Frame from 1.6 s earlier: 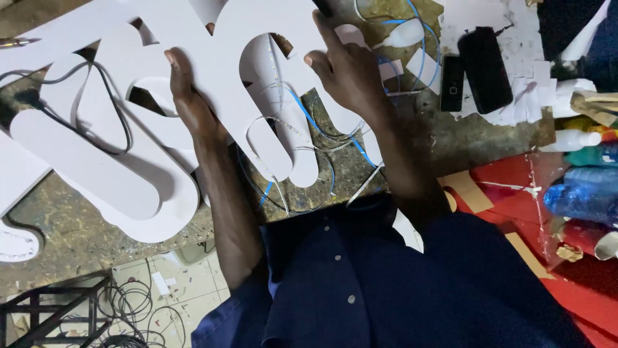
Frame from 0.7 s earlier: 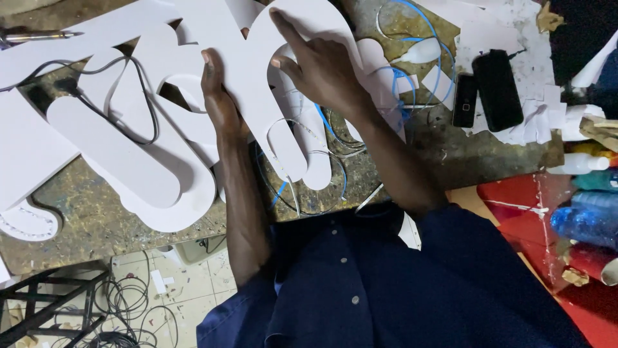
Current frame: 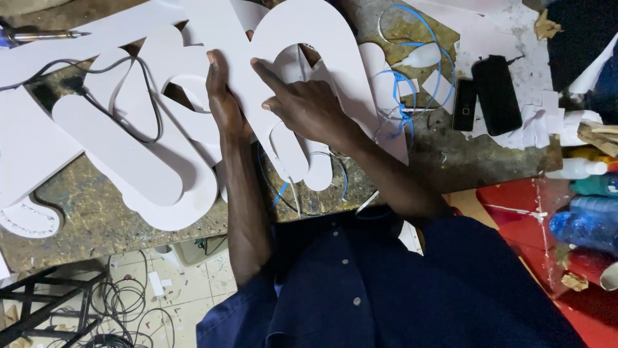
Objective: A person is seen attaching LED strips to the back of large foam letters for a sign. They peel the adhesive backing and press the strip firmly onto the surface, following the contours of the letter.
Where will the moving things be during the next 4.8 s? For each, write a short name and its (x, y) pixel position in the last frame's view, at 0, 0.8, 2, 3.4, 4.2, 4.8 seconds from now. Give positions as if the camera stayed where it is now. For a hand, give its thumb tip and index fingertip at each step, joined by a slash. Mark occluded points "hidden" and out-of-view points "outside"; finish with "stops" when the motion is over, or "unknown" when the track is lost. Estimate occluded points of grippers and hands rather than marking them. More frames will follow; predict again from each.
white foam letter h: (251, 65) (249, 66) (250, 66) (249, 70) (257, 75) (259, 84)
LED strip with blue wires: (275, 130) (275, 130) (275, 130) (275, 130) (296, 144) (311, 121)
left hand: (209, 53)/(250, 36) (206, 56)/(249, 37) (204, 57)/(248, 38) (205, 56)/(248, 36) (222, 55)/(208, 36) (307, 158)/(311, 127)
right hand: (267, 106)/(257, 62) (266, 107)/(257, 63) (267, 108)/(257, 65) (275, 134)/(256, 120) (305, 131)/(305, 129) (321, 111)/(312, 107)

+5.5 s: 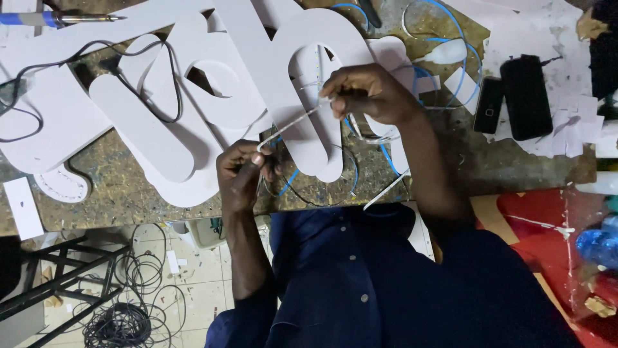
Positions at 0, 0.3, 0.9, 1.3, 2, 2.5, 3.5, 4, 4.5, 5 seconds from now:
white foam letter h: (273, 66) (273, 66) (273, 66) (274, 64) (309, 108) (309, 106) stops
LED strip with blue wires: (307, 114) (310, 103) (313, 112) (318, 83) (240, 51) (236, 47) (241, 45) (244, 45) (245, 53) (254, 58)
left hand: (261, 157)/(272, 151) (283, 152)/(291, 146) (254, 72)/(252, 69) (230, 3)/outside (241, 60)/(242, 36) (242, 45)/(245, 49) (234, 24)/(240, 33) (251, 35)/(253, 33) (247, 40)/(244, 30) (248, 37)/(238, 31)
right hand: (333, 107)/(326, 98) (335, 89)/(325, 87) (320, 111)/(320, 113) (330, 94)/(331, 91) (262, 61)/(256, 56) (268, 60)/(255, 49) (275, 65)/(255, 55) (279, 65)/(255, 53) (264, 68)/(258, 59) (280, 80)/(270, 72)

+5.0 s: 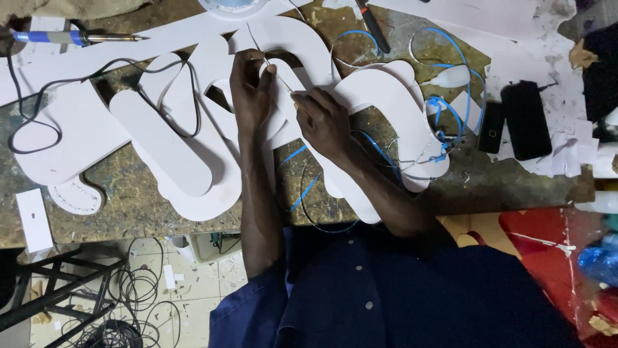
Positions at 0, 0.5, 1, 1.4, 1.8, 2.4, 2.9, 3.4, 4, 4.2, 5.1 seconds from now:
LED strip with blue wires: (286, 85) (285, 89) (286, 91) (288, 88) (288, 92) (292, 95) (303, 102) (306, 105) (318, 119) (319, 122) (326, 119)
left hand: (272, 63)/(264, 58) (267, 71)/(270, 68) (269, 67)/(271, 65) (270, 79)/(265, 49) (273, 77)/(266, 49) (273, 66)/(271, 57) (297, 93)/(293, 83) (302, 101)/(290, 79) (307, 105)/(300, 89) (316, 118)/(309, 115) (319, 125)/(321, 121)
right hand: (300, 103)/(291, 95) (301, 108)/(289, 101) (303, 110)/(290, 100) (304, 106)/(293, 96) (302, 109)/(291, 101) (307, 115)/(294, 98) (310, 115)/(301, 105) (317, 123)/(305, 108) (326, 131)/(322, 123) (326, 131)/(319, 126) (336, 112)/(334, 112)

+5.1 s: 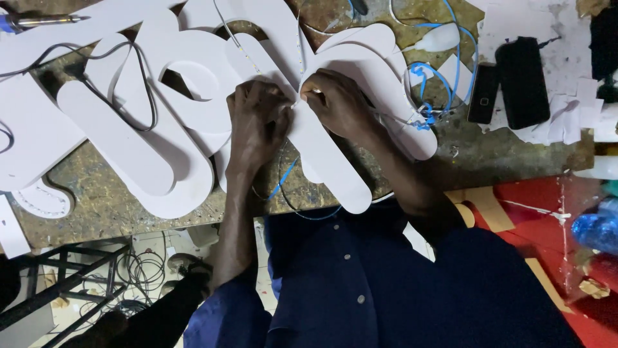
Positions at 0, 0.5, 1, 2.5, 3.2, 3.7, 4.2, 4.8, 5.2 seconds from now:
LED strip with blue wires: (295, 103) (298, 97) (299, 96) (301, 95) (299, 102) (293, 96) (290, 89) (285, 84) (284, 84)
left hand: (287, 111)/(290, 106) (289, 112)/(283, 109) (294, 105)/(288, 101) (292, 104)/(281, 99) (295, 115)/(277, 106) (302, 112)/(297, 104) (300, 113)/(299, 94) (294, 117)/(299, 98) (294, 120)/(298, 98)
right hand: (306, 95)/(303, 94) (300, 93)/(300, 90) (300, 96)/(300, 91) (308, 94)/(306, 92) (300, 88)/(302, 94) (286, 92)/(293, 92) (295, 83)/(287, 88) (296, 77)/(286, 85) (300, 79)/(286, 86)

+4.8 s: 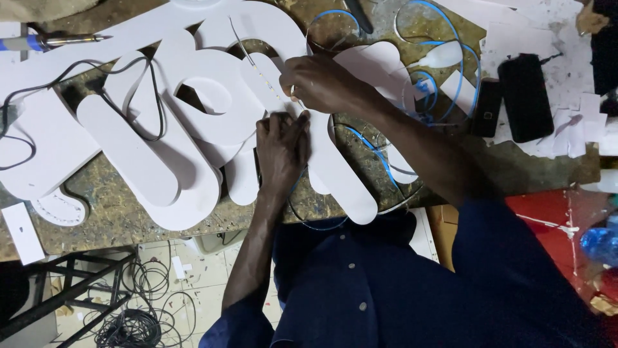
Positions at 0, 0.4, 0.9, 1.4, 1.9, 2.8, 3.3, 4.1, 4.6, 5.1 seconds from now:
white foam letter h: (317, 116) (317, 117) (317, 117) (317, 117) (319, 118) (323, 120) (317, 118) (326, 117) (392, 151) (373, 191)
LED strip with blue wires: (295, 98) (293, 97) (292, 96) (304, 99) (294, 97) (284, 86) (278, 78) (266, 63) (302, 87) (276, 135)
left hand: (303, 129)/(308, 111) (302, 132)/(306, 111) (301, 132)/(305, 112) (285, 89)/(279, 75) (287, 79)/(292, 62) (255, 62)/(262, 41) (258, 56)/(256, 43) (261, 57)/(251, 40) (306, 86)/(277, 54) (284, 16)/outside
right hand: (305, 91)/(295, 99) (309, 92)/(295, 99) (294, 73)/(280, 48) (326, 129)/(301, 117) (313, 127)/(300, 114) (310, 135)/(295, 111) (292, 127)/(288, 101) (272, 119)/(269, 80) (333, 145)/(323, 100) (327, 207)/(300, 167)

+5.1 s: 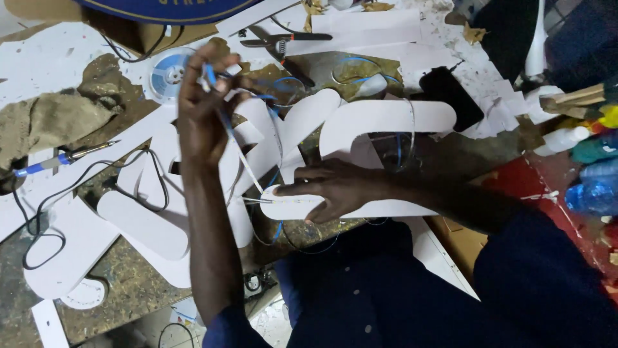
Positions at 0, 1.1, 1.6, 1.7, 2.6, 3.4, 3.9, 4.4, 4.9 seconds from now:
white foam letter h: (343, 196) (347, 150) (331, 159) (331, 160) (331, 161) (332, 157) (328, 157) (313, 151) (308, 147)
LED strip with blue wires: (247, 166) (266, 149) (262, 168) (262, 170) (267, 169) (269, 167) (262, 166) (253, 161) (246, 146)
left hand: (228, 82)/(215, 48) (264, 149)/(271, 139) (259, 173)/(264, 168) (264, 174)/(261, 171) (268, 174)/(266, 170) (269, 176)/(270, 174) (259, 175)/(257, 174) (250, 169)/(248, 163) (246, 160)/(246, 151)
right hand: (310, 221)/(277, 191) (304, 170)/(282, 147) (302, 184)/(276, 153) (303, 185)/(275, 158) (300, 186)/(270, 164) (269, 161)/(268, 163) (262, 151)/(261, 154) (249, 150)/(246, 142) (243, 133)/(241, 127)

